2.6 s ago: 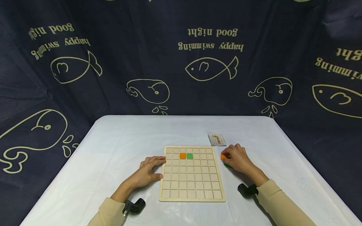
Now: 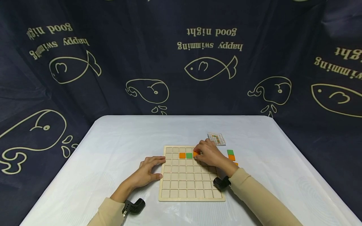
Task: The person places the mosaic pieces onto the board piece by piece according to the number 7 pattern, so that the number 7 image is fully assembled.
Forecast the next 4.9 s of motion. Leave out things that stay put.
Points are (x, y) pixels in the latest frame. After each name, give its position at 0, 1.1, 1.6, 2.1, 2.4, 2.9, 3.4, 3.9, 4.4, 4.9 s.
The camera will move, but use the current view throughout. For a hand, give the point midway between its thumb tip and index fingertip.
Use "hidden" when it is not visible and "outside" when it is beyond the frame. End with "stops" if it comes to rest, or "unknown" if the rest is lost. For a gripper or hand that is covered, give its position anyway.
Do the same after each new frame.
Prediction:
right hand: (194, 156) (194, 158) (194, 158) (194, 157) (196, 156) (205, 156) (216, 157) (222, 160) (227, 164) (229, 166)

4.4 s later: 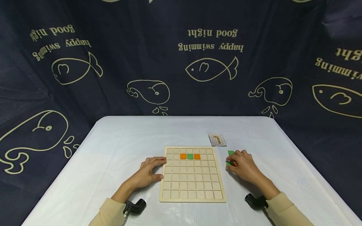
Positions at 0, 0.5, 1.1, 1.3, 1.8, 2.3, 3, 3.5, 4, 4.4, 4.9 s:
green square tile: (228, 164) (229, 165) (229, 165) (229, 165) (230, 166) (228, 165) (220, 163) (212, 163) (204, 162) (200, 162) (198, 162)
right hand: (228, 165) (230, 166) (232, 168) (232, 168) (233, 168) (232, 167) (223, 165) (215, 164) (205, 163) (201, 162) (199, 163)

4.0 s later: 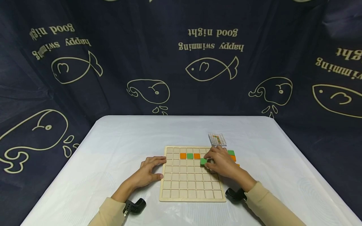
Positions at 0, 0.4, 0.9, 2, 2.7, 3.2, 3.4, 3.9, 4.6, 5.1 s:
right hand: (205, 163) (201, 162) (199, 163) (199, 164) (199, 163) (203, 160) (205, 159) (214, 159) (227, 161) (235, 166)

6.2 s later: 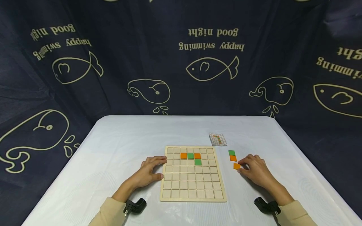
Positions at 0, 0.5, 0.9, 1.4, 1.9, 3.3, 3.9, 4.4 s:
orange square tile: (237, 166) (237, 166) (237, 166) (237, 166) (234, 166) (208, 168) (201, 169) (201, 169)
right hand: (240, 168) (240, 169) (241, 169) (240, 169) (237, 169) (211, 169) (204, 170) (202, 170)

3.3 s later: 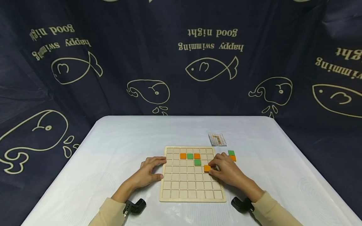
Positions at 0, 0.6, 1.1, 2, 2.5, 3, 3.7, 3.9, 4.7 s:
orange square tile: (208, 168) (201, 169) stops
right hand: (210, 170) (203, 171) (202, 170) (200, 171) (200, 172) (200, 171) (206, 166) (209, 164) (224, 155)

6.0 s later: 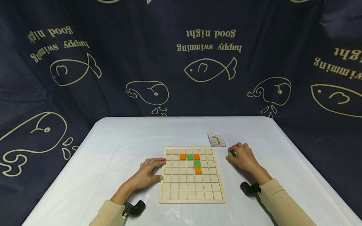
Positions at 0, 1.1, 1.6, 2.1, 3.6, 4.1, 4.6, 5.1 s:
green square tile: (230, 153) (231, 155) (231, 155) (231, 155) (216, 162) (210, 168) (205, 173) (201, 176)
right hand: (229, 154) (231, 156) (233, 157) (234, 157) (218, 164) (212, 170) (207, 175) (203, 177)

